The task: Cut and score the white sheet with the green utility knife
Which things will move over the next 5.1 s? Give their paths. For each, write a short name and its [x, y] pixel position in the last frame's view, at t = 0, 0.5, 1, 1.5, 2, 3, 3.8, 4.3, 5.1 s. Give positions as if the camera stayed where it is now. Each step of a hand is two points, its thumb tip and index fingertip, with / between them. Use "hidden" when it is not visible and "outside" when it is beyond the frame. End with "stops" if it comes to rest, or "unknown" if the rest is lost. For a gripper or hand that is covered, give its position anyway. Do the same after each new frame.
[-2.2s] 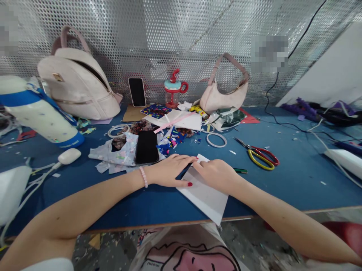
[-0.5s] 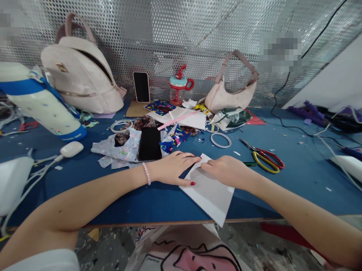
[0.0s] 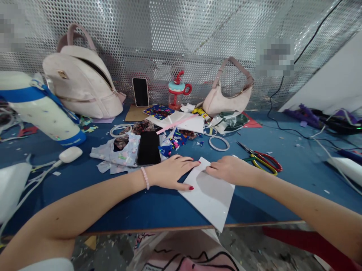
green utility knife: [242, 160] [249, 157] [252, 155] hidden hidden [236, 157] [237, 162] [238, 163] [240, 163]
left hand: [193, 191]/[201, 165] [192, 190]/[200, 165] [192, 190]/[202, 165] [192, 190]/[201, 165] [191, 182]/[197, 168] stops
right hand: [214, 169]/[212, 172] [221, 166]/[218, 169] [224, 164]/[223, 168] [251, 146]/[247, 147] [272, 137]/[270, 140] [207, 169]/[211, 170] [208, 170]/[210, 172] [208, 170]/[211, 172] [211, 169]/[212, 173]

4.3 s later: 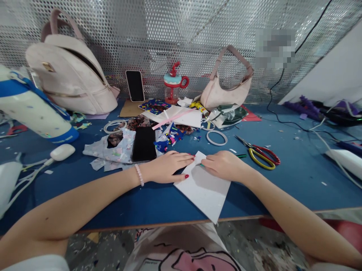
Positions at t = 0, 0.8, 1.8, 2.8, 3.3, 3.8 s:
green utility knife: [235, 157] [237, 158] [237, 160] [247, 155] [254, 150] [240, 155]
right hand: [205, 166]/[208, 167] [208, 165]/[209, 168] [210, 166]/[207, 169] [218, 165]/[215, 169] [219, 159]/[219, 163] [209, 165]/[212, 168]

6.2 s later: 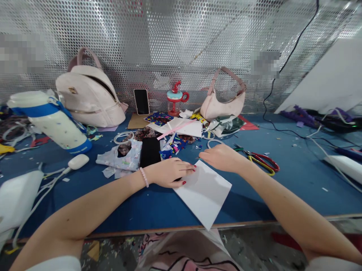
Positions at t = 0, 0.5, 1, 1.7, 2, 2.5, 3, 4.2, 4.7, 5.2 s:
green utility knife: [235, 150] [234, 155] hidden hidden hidden hidden hidden hidden [201, 162] [204, 159]
left hand: [185, 184]/[195, 174] [184, 184]/[195, 176] [185, 184]/[195, 175] [184, 181]/[192, 177] [185, 175]/[190, 175] [184, 175]/[192, 175] [183, 174]/[191, 175] [186, 175]/[192, 176] [183, 171]/[191, 174] [181, 167]/[188, 167]
right hand: [205, 158]/[206, 160] [206, 159]/[207, 161] [205, 160]/[205, 163] [205, 162]/[207, 165] [205, 163]/[200, 162] [203, 165]/[198, 162] [203, 165]/[198, 162] [203, 164]/[198, 162] [201, 164]/[202, 164] [199, 167]/[205, 161]

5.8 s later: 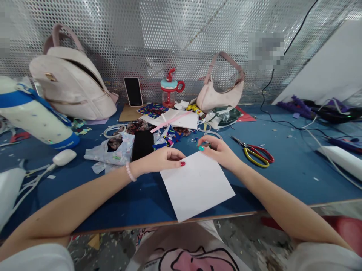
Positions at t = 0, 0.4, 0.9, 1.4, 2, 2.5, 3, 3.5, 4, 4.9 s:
white square sheet: [195, 182] [196, 185] [194, 180] [195, 183] [185, 187] [174, 197] [174, 199] [174, 199] [176, 197] [178, 183]
green utility knife: [207, 145] [214, 152] [214, 153] [215, 155] [212, 160] [202, 176] [203, 164] [200, 158] [202, 161] [207, 159]
left hand: [187, 167]/[187, 165] [190, 171]/[185, 174] [189, 167]/[185, 170] [190, 168]/[185, 173] [183, 171]/[184, 169] [185, 176]/[188, 172] [185, 176]/[186, 178] [184, 176]/[185, 179] [189, 211]/[178, 177] [183, 208]/[192, 174]
right hand: [198, 150]/[199, 148] [201, 161]/[196, 150] [202, 165]/[195, 149] [203, 165]/[196, 151] [200, 170]/[194, 159] [197, 188]/[195, 180] [191, 181]/[197, 184] [192, 175]/[191, 182] [193, 180]/[193, 185] [195, 178]/[199, 184]

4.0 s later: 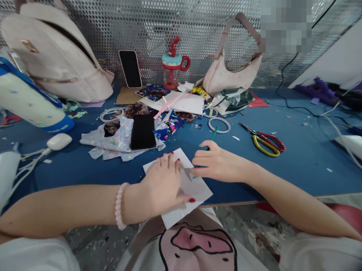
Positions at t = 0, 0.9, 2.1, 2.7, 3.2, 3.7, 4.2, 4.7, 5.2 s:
white square sheet: [177, 184] [180, 170] [180, 171] [180, 171] [180, 171] [183, 173] [195, 156] [198, 136] [199, 136]
green utility knife: [208, 148] [213, 146] [223, 147] [228, 148] [241, 146] [239, 148] [245, 140] [248, 138] [248, 138]
left hand: [191, 198]/[179, 164] [184, 195]/[194, 162] [185, 195]/[195, 161] unknown
right hand: [197, 168]/[196, 173] [198, 166]/[202, 173] [204, 166]/[203, 171] [208, 164]/[207, 171] [217, 161]/[217, 167] [225, 149]/[222, 152] [237, 139]/[231, 140] [240, 139]/[235, 136] [240, 139]/[234, 137]

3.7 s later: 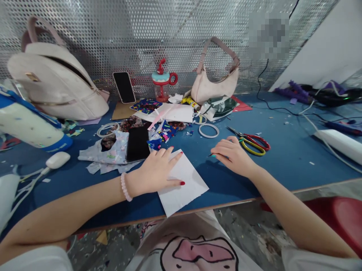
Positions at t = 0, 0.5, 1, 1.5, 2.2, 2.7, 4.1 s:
white square sheet: [178, 179] [185, 162] [187, 143] [187, 143] [187, 141] [187, 144] [180, 152]
green utility knife: [225, 151] [229, 143] [232, 142] [232, 142] [229, 143] [221, 147] [215, 157]
left hand: [184, 184]/[181, 154] [185, 163]/[176, 124] [173, 144]/[167, 126] [172, 144]/[168, 130] [171, 142]/[171, 132] [174, 147]/[170, 137] [169, 140]/[163, 133]
right hand: [213, 153]/[211, 156] [223, 143]/[218, 144] [225, 143]/[221, 141] [225, 143]/[220, 141] [223, 144]/[218, 142] [216, 149]/[212, 147] [209, 157]/[203, 157]

